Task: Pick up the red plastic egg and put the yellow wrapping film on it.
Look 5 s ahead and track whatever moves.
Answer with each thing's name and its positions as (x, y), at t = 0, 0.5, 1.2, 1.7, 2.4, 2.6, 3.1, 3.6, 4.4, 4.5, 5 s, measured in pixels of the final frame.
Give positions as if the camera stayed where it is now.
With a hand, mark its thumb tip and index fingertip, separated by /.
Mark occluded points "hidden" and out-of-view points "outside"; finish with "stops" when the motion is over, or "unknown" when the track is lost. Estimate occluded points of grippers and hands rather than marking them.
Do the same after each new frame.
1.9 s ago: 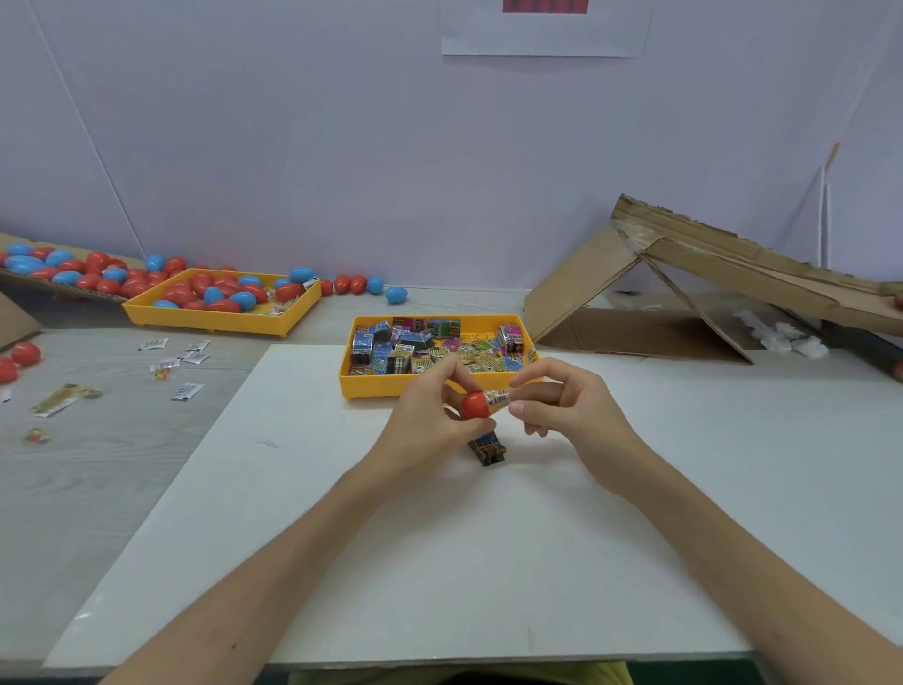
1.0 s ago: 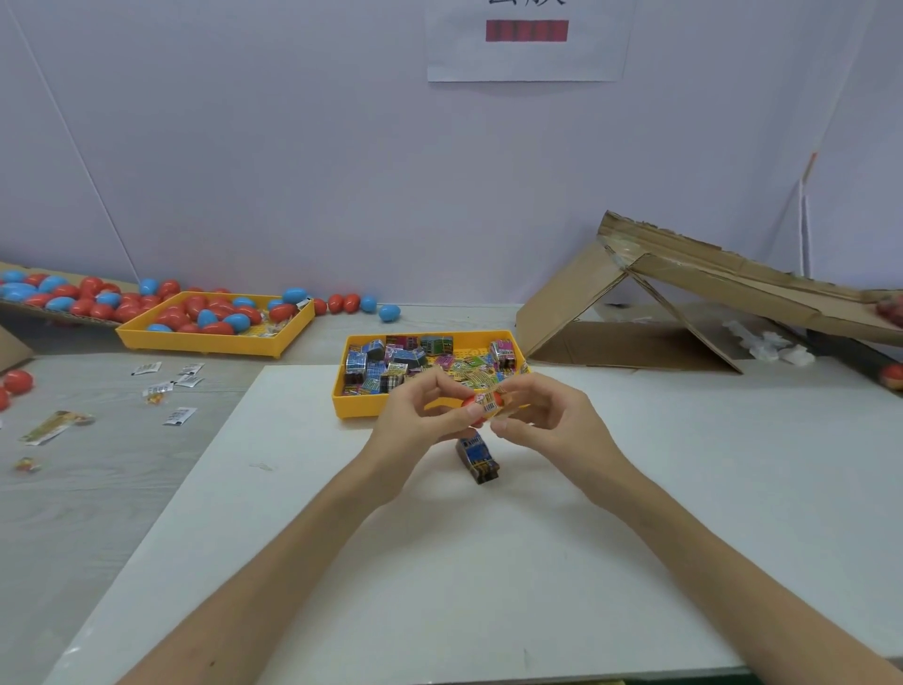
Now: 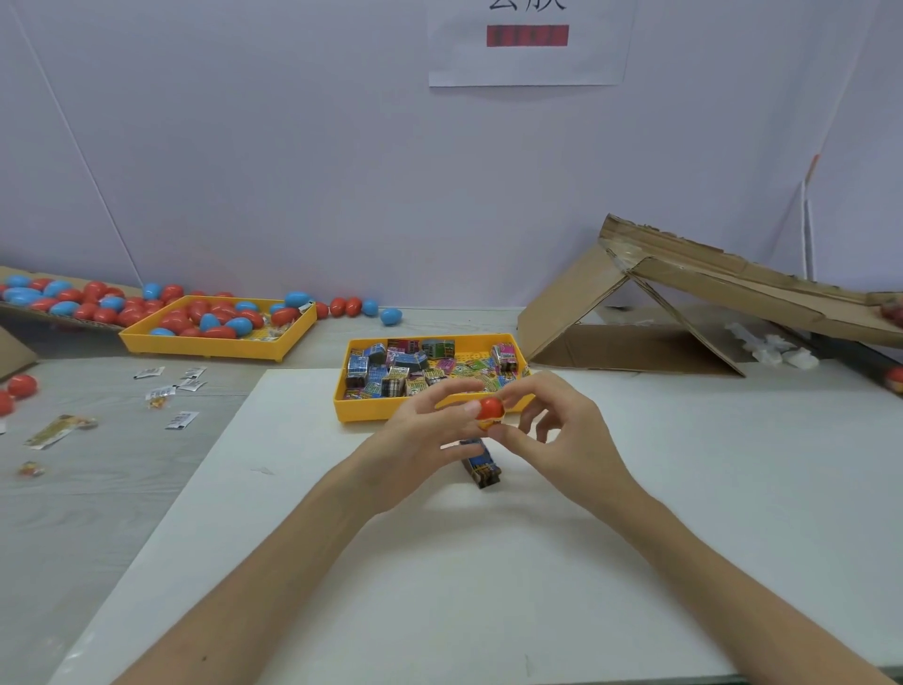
left hand: (484, 400)/(493, 383) (482, 406)/(493, 386) (471, 420)/(496, 391) (471, 421)/(498, 398) (471, 423)/(504, 393) (474, 423)/(503, 389) (484, 419)/(500, 384) (479, 419)/(499, 384) (501, 433)/(501, 390) (501, 426)/(505, 389) (493, 414)/(496, 383)
right hand: (490, 424)/(495, 400) (487, 430)/(488, 405) (484, 436)/(484, 406) (482, 439)/(486, 412) (478, 448)/(479, 406) (482, 441)/(479, 401) (484, 430)/(480, 401) (496, 424)/(486, 397) (503, 410)/(488, 408) (506, 409)/(490, 409) (497, 421)/(491, 398)

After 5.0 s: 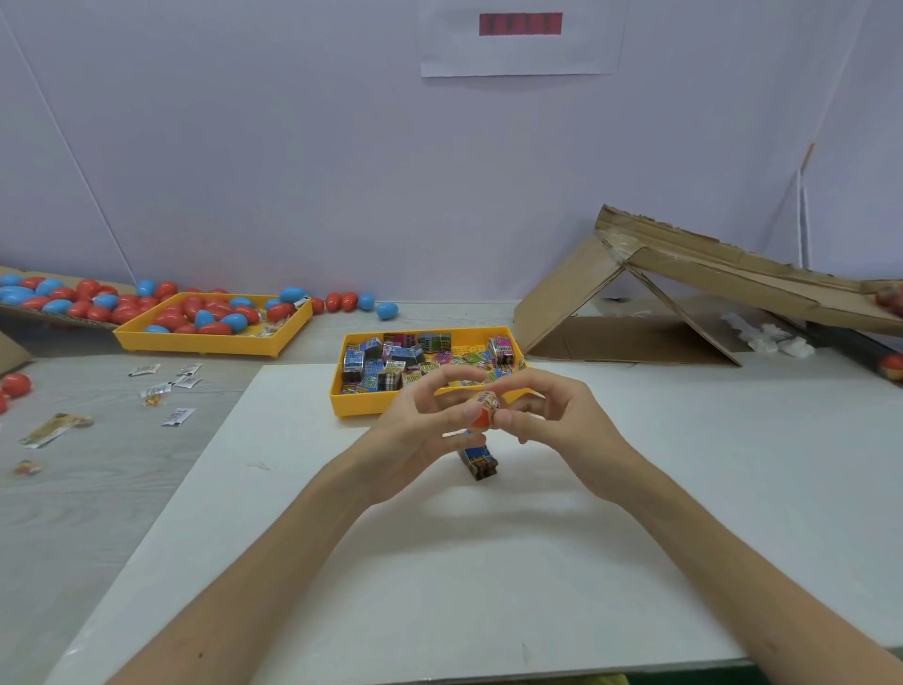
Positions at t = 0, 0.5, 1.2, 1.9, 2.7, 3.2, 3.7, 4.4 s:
red plastic egg: (483, 414) (486, 419) (492, 404) (488, 403) (483, 401) (487, 407) (489, 411) (497, 302)
yellow printed wrapping film: (487, 407) (490, 417) (485, 407) (482, 409) (479, 406) (482, 411) (486, 414) (493, 299)
left hand: (488, 405)/(492, 375) (486, 416)/(486, 386) (485, 415)/(488, 390) (488, 412)/(485, 394) (484, 407)/(483, 388) (482, 418)/(487, 391) (484, 419)/(483, 404) (449, 373)/(459, 396)
right hand: (493, 413)/(486, 390) (480, 432)/(492, 402) (487, 408)/(497, 380) (498, 414)/(495, 383) (490, 411)/(491, 385) (485, 423)/(487, 390) (482, 430)/(482, 387) (495, 300)/(498, 293)

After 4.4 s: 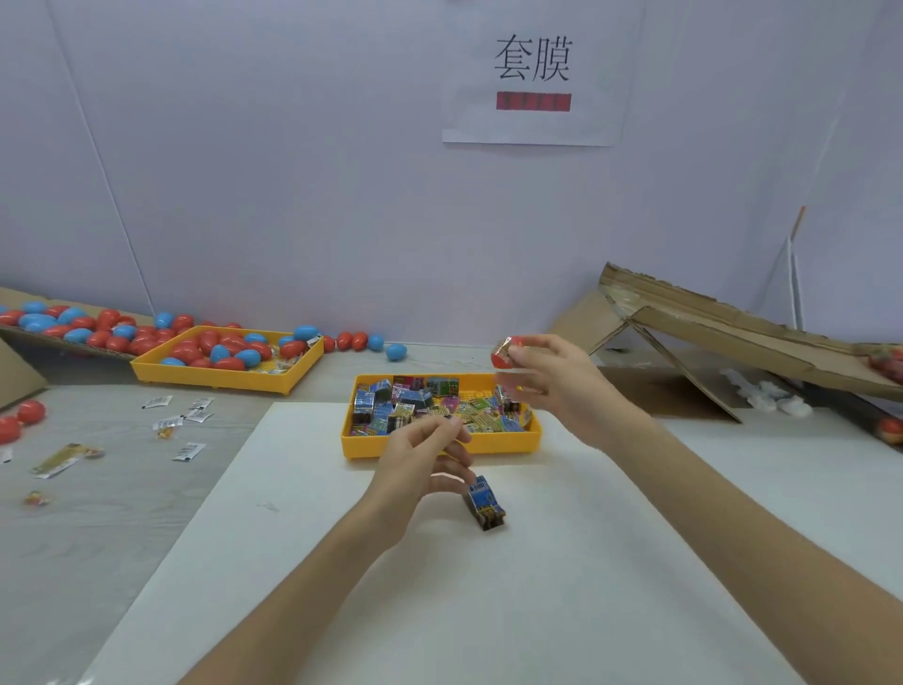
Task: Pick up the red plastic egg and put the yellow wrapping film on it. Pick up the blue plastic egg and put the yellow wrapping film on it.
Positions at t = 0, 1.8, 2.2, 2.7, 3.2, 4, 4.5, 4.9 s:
blue plastic egg: (395, 352) (410, 339) (426, 418) (436, 432) (444, 432) (440, 449) (429, 439) (427, 440)
yellow printed wrapping film: hidden hidden hidden (477, 421) (504, 394) (450, 424) (465, 425) (465, 422)
left hand: (461, 421)/(470, 444) (416, 378)/(442, 390) (421, 397)/(435, 395) (441, 415)/(446, 414) (440, 414)/(455, 409) (452, 420)/(464, 437) (444, 410)/(452, 424) (444, 415)/(453, 428)
right hand: (507, 352)/(509, 344) (409, 322)/(410, 323) (460, 389)/(448, 387) (482, 413)/(473, 415) (506, 381)/(502, 371) (456, 413)/(438, 405) (483, 420)/(451, 377) (484, 421)/(453, 380)

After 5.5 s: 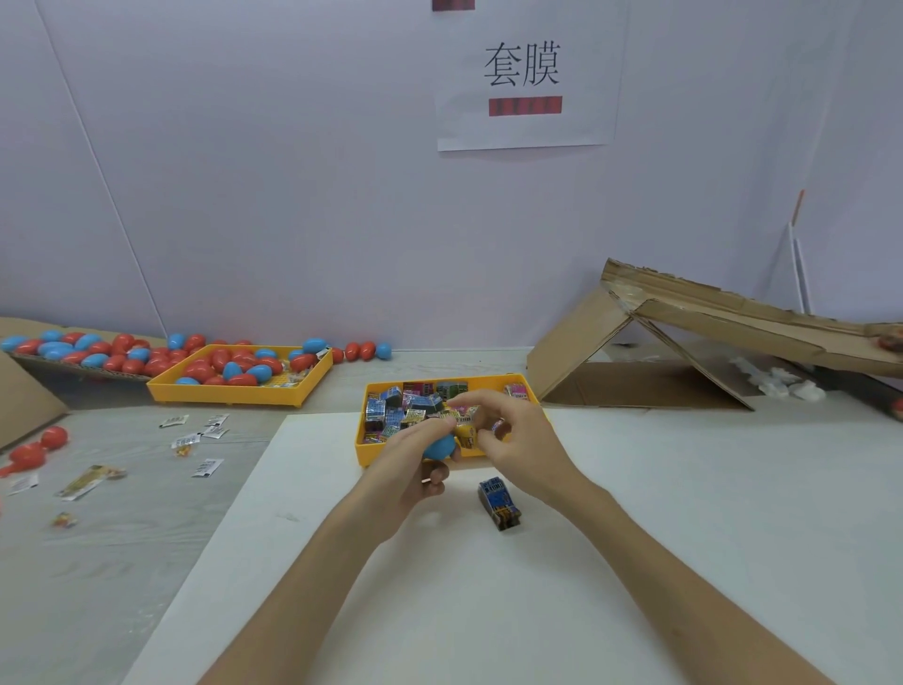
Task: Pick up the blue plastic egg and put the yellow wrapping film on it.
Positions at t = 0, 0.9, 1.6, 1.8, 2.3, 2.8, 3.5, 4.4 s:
blue plastic egg: (440, 446) (437, 443) (436, 439) (443, 447) (450, 426) (459, 424) (467, 427) (452, 426)
yellow printed wrapping film: (466, 428) (467, 430) (468, 420) (470, 427) (488, 418) (491, 418) (493, 419) (466, 423)
left hand: (460, 419)/(460, 435) (456, 418)/(464, 431) (454, 413)/(460, 430) (464, 422)/(469, 436) (457, 424)/(454, 404) (464, 436)/(468, 404) (475, 440)/(476, 406) (455, 418)/(456, 407)
right hand: (485, 431)/(449, 403) (462, 408)/(446, 418) (468, 429)/(449, 399) (470, 431)/(452, 416) (492, 413)/(473, 407) (491, 416)/(477, 403) (492, 412)/(489, 410) (465, 412)/(457, 407)

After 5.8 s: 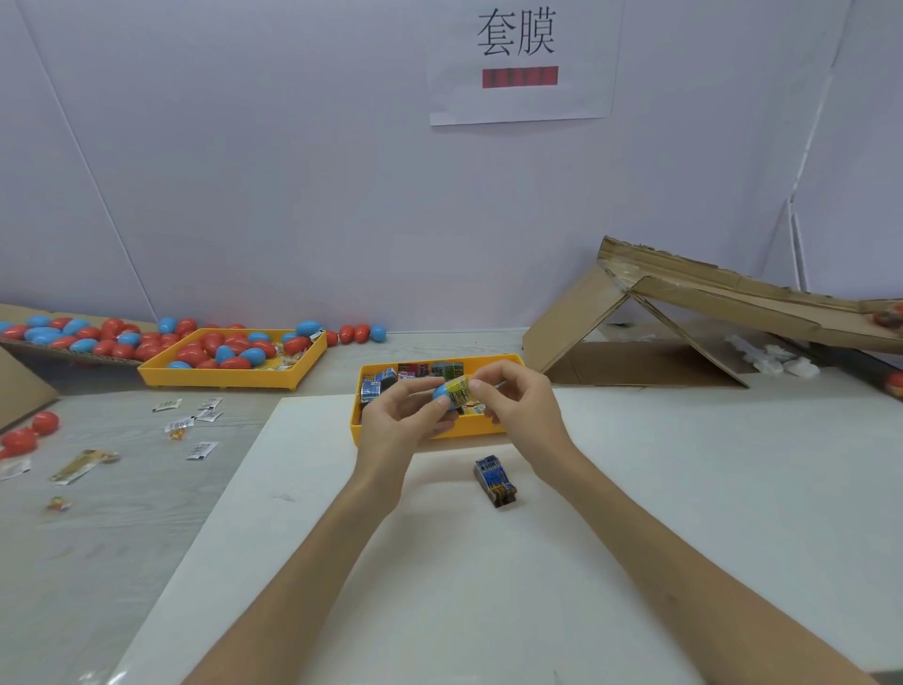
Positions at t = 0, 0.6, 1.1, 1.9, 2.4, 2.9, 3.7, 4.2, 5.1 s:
yellow printed wrapping film: (457, 391) (458, 391) (456, 395) (452, 393) (455, 397) (457, 402) (437, 403) (450, 400) (454, 393)
left hand: (446, 399)/(444, 381) (445, 398)/(443, 378) (449, 399)/(443, 379) (442, 392)/(441, 381) (441, 396)/(442, 385) (451, 392)/(453, 387) (430, 400)/(450, 380) (443, 406)/(459, 372) (455, 414)/(447, 362)
right hand: (471, 381)/(470, 385) (465, 381)/(464, 384) (461, 385)/(457, 385) (450, 405)/(452, 379) (447, 406)/(451, 383) (444, 413)/(446, 388) (442, 398)/(441, 385) (455, 392)/(445, 382) (463, 387)/(456, 382)

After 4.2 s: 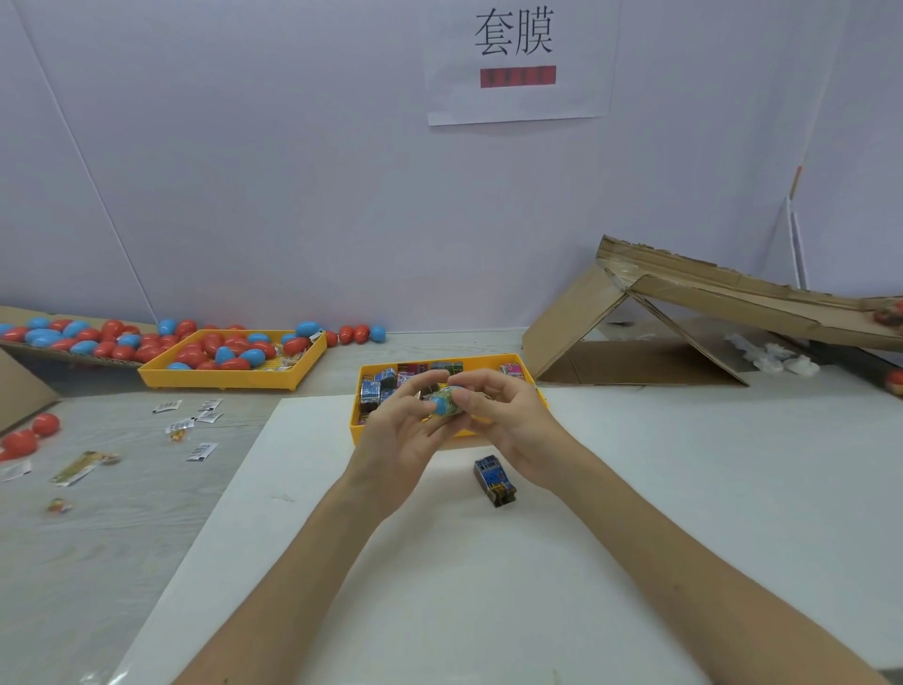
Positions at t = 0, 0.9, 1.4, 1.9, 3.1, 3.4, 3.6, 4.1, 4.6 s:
blue plastic egg: (446, 403) (453, 399) (454, 398) (454, 398) (443, 387) (450, 383) stops
yellow printed wrapping film: (449, 400) (453, 393) (454, 393) (453, 392) (450, 384) stops
left hand: (442, 406)/(458, 372) (454, 414)/(446, 362) (454, 419)/(448, 365) (456, 419)/(443, 362) (440, 384)/(452, 367) (433, 376)/(455, 373) stops
right hand: (454, 392)/(444, 382) (461, 387)/(455, 382) (465, 386)/(454, 378) (459, 383)/(453, 381) (461, 388)/(460, 382) (467, 373)/(465, 377) (453, 385)/(458, 369) stops

